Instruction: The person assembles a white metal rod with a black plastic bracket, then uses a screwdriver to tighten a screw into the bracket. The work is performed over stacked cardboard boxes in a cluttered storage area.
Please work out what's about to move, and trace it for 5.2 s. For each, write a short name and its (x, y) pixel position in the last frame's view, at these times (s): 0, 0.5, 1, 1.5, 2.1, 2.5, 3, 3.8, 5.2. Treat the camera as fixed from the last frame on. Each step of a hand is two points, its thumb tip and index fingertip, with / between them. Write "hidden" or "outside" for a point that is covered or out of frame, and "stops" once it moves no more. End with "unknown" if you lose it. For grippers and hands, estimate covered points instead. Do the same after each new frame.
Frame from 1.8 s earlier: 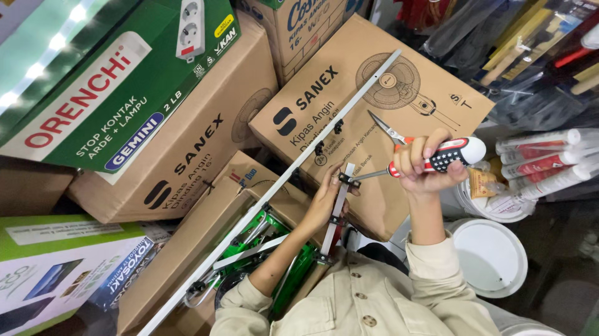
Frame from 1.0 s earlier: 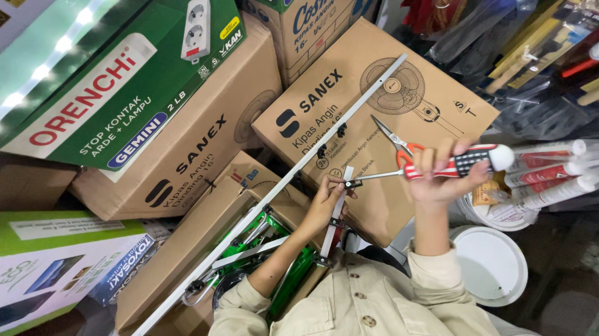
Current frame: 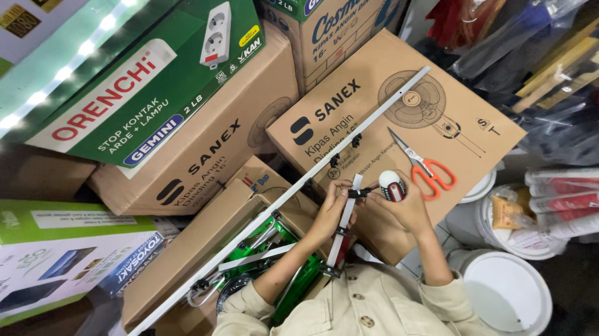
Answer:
red, white and black screwdriver: (393, 191) (386, 187) (385, 186) (382, 189) (379, 189) stops
right hand: (371, 196)/(378, 182) (365, 191)/(371, 181) (361, 191)/(369, 178) (357, 193)/(366, 181) stops

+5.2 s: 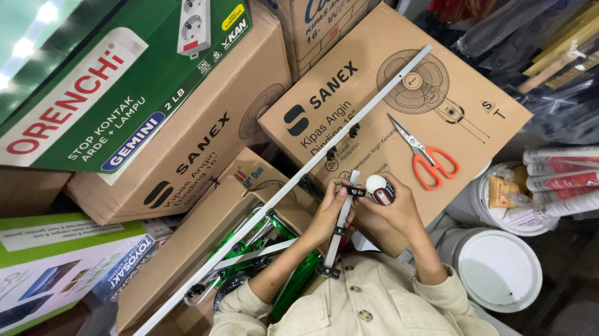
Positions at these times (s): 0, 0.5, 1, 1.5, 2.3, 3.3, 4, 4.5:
left hand: (344, 190)/(350, 188) (347, 193)/(350, 189) (348, 192)/(351, 188) (338, 185)/(352, 176) (345, 191)/(348, 173) (347, 192)/(350, 178) stops

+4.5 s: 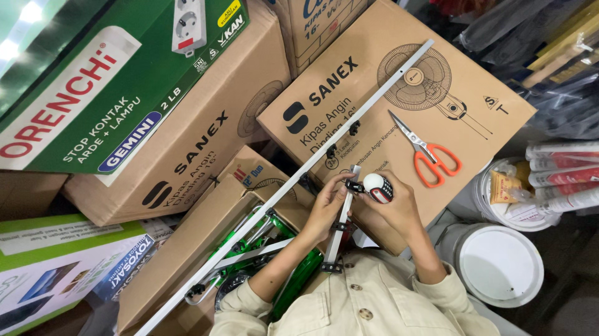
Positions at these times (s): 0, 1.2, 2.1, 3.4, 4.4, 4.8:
left hand: (346, 188)/(353, 175) (343, 188)/(349, 182) (338, 186)/(350, 183) (338, 185)/(349, 190) stops

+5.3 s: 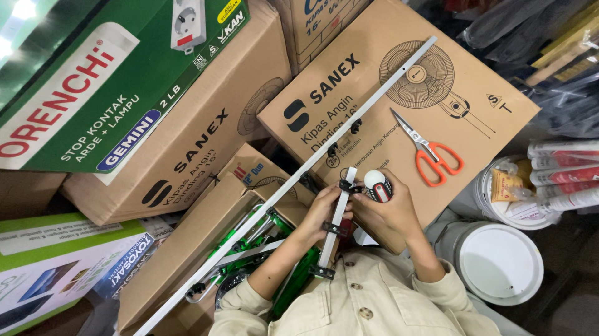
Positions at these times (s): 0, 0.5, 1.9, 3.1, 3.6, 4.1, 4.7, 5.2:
left hand: (339, 184)/(351, 184) (340, 184)/(350, 171) (339, 182)/(350, 180) (335, 178)/(350, 166) (338, 183)/(349, 173) (341, 183)/(351, 185) stops

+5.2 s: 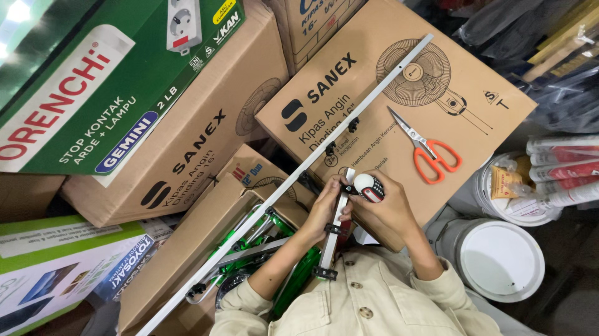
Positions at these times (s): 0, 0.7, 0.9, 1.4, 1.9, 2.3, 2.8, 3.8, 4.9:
red, white and black screwdriver: (371, 191) (371, 192) (372, 191) (431, 192) (441, 195) (426, 189) (420, 196) (412, 190) (412, 184)
left hand: (335, 182)/(345, 185) (339, 182)/(352, 172) (336, 182)/(350, 172) (337, 179)/(349, 167) (338, 183)/(351, 171) (341, 183)/(354, 174) (342, 185)/(353, 172) (342, 183)/(355, 175) (338, 185)/(346, 171)
right hand: (353, 198)/(362, 180) (352, 197)/(363, 181) (353, 198)/(363, 180) (448, 196)/(439, 177) (491, 222)/(464, 183) (481, 211)/(445, 171) (433, 206)/(436, 182) (449, 225)/(405, 186) (438, 205)/(419, 191)

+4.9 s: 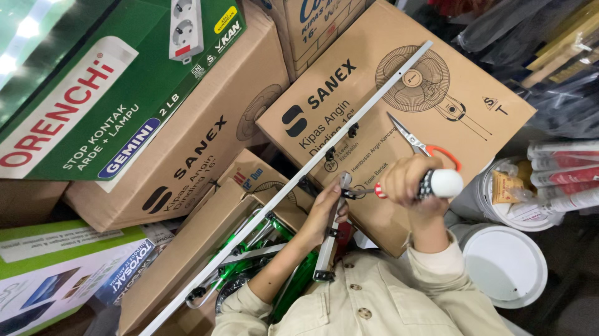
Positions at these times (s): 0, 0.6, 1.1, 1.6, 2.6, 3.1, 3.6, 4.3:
red, white and black screwdriver: (410, 187) (412, 191) (409, 203) (411, 189) (411, 209) (412, 208) (410, 211) (421, 210)
right hand: (436, 207)/(417, 194) (466, 208)/(416, 194) (435, 215)/(413, 193) (419, 211)/(409, 196) (429, 225)/(411, 205) (439, 242)/(414, 225) (412, 217)/(407, 204) (435, 210)/(418, 201)

